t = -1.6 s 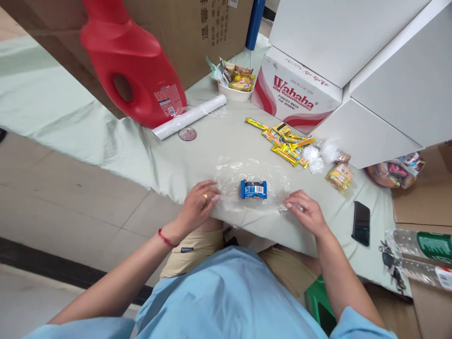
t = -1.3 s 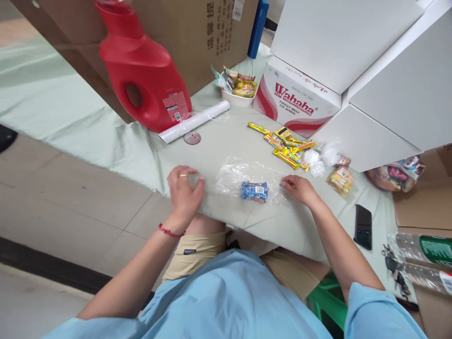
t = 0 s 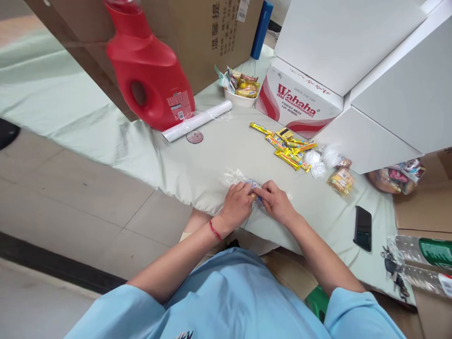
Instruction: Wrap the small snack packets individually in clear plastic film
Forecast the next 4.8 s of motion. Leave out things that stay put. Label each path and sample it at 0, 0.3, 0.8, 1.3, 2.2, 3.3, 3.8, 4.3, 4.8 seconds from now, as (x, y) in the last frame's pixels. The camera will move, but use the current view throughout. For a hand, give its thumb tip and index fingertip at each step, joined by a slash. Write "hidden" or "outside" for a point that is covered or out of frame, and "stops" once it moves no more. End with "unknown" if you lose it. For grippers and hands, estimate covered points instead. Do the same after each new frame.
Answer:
blue and brown snack packet: (255, 190) (252, 188) (250, 189) (257, 189) (249, 188) (301, 182) (359, 173) (353, 170) (353, 170)
clear plastic film sheet: (251, 187) (255, 189) (256, 190) (263, 194) (249, 188) (298, 183) hidden hidden hidden
left hand: (252, 195)/(254, 200) (235, 187)/(239, 182) (241, 185)/(238, 184) (261, 205)/(266, 190) (255, 211)/(262, 201) (225, 197)/(230, 192) (222, 178)/(221, 176) (220, 178)/(218, 177) (224, 180)/(227, 172)
right hand: (261, 196)/(250, 191) (253, 202)/(245, 192) (248, 200)/(247, 195) (275, 200)/(269, 197) (257, 177)/(254, 177) (308, 182)/(304, 175) (366, 176)/(370, 174) (362, 178)/(367, 178) (388, 191)/(385, 189)

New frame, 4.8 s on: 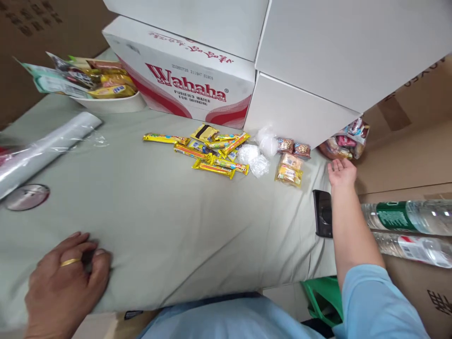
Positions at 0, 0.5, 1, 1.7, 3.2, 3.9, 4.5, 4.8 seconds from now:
white plastic bowl: (113, 100) (113, 100) (115, 98) (120, 101) (249, 196) (343, 176) (334, 182) (328, 185)
bunch of assorted snack packets: (88, 78) (88, 78) (93, 80) (101, 85) (203, 138) stops
left hand: (106, 252)/(112, 235) (107, 248)/(106, 245) (130, 120)/(125, 105) (111, 113)/(110, 109) (219, 208)/(229, 201) (133, 250)/(142, 245) (108, 269)/(124, 259) (108, 269)/(125, 258)
right hand: (342, 162)/(339, 161) (334, 146)/(334, 144) unknown

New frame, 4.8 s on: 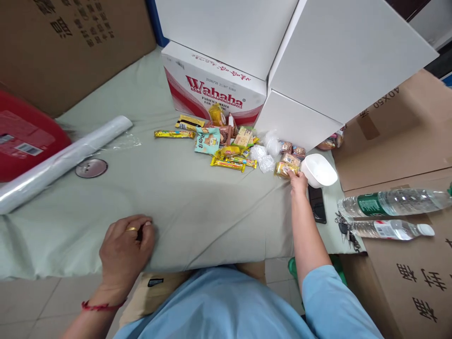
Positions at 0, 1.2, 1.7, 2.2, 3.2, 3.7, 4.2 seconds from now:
white plastic bowl: (319, 171) (303, 178) (294, 178) stops
film-wrapped orange snack packet: (291, 161) (291, 161) (281, 162) (315, 156) (298, 176) (294, 178) (294, 178)
left hand: (150, 229)/(161, 223) (148, 220)/(152, 221) stops

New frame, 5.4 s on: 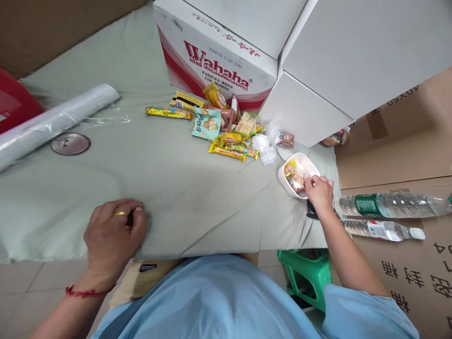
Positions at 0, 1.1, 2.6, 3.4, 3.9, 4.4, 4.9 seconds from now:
film-wrapped orange snack packet: (298, 176) (298, 176) (300, 171) (295, 145) stops
film-wrapped brown snack packet: (285, 139) (285, 139) (285, 139) (299, 136) (289, 173) (288, 174) (291, 152)
left hand: (138, 206)/(141, 208) (181, 208)/(187, 206) (296, 200)/(303, 196) (262, 202)/(267, 198) (260, 200)/(265, 198) (261, 200)/(264, 201) (258, 194)/(264, 195)
right hand: (306, 178)/(307, 184) (312, 177)/(309, 174) (294, 161)/(290, 159) (299, 135)/(302, 135) (291, 167)/(291, 164) (297, 166)/(295, 164) unknown

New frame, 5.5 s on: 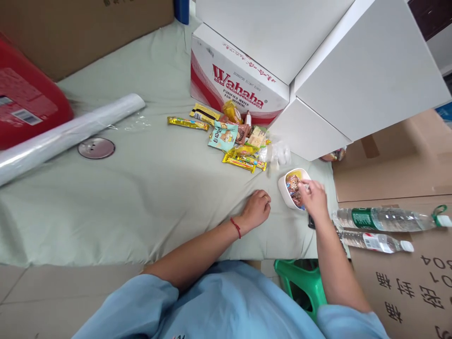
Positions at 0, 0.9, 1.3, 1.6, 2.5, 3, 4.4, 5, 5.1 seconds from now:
white plastic bowl: (295, 189) (300, 166) stops
crumpled clear plastic film: (273, 167) (276, 168) (263, 179) (240, 187) (245, 187) (237, 191) (260, 185) (248, 177) (250, 182)
left hand: (266, 204)/(271, 206) (265, 204)/(271, 206) (246, 187)/(248, 189) (239, 185)/(234, 186) (234, 181)/(226, 181) (242, 190)/(234, 191) (232, 176)/(229, 177) (227, 180)/(226, 178) (225, 178)/(224, 174)
right hand: (297, 185)/(296, 181) (278, 173)/(278, 168) (267, 185)/(263, 184) (247, 193)/(242, 188) (260, 190)/(258, 190) (243, 195)/(244, 198) (286, 204)/(289, 206) (264, 188)/(263, 188) (275, 192)/(274, 191)

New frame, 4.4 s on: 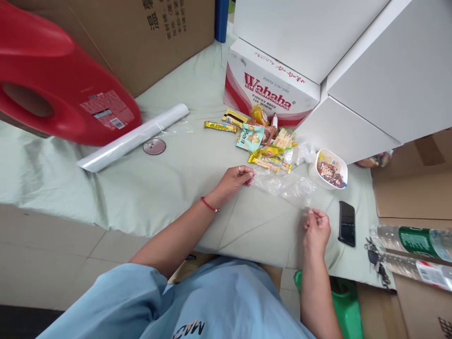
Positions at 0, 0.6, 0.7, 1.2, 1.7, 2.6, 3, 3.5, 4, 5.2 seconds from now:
crumpled clear plastic film: (284, 186) (272, 177) (274, 182) (269, 191) (261, 207) (256, 206) (258, 206) (260, 205) (268, 227) (260, 217)
left hand: (257, 174)/(253, 176) (252, 178)/(251, 176) (250, 175)/(249, 173) (247, 175)/(242, 175) (263, 194)/(255, 198) (238, 190)/(228, 194) (233, 189)/(230, 193) (245, 211)/(244, 176) (250, 219)/(247, 216) (242, 205)/(243, 187)
right hand: (311, 209)/(315, 212) (289, 189)/(287, 189) (300, 194)/(299, 193) (291, 205)/(293, 210) (266, 223)/(263, 225) (281, 214)/(281, 212) (293, 223)/(292, 218) (290, 227)/(289, 221) (307, 240)/(302, 227) (299, 201)/(297, 192)

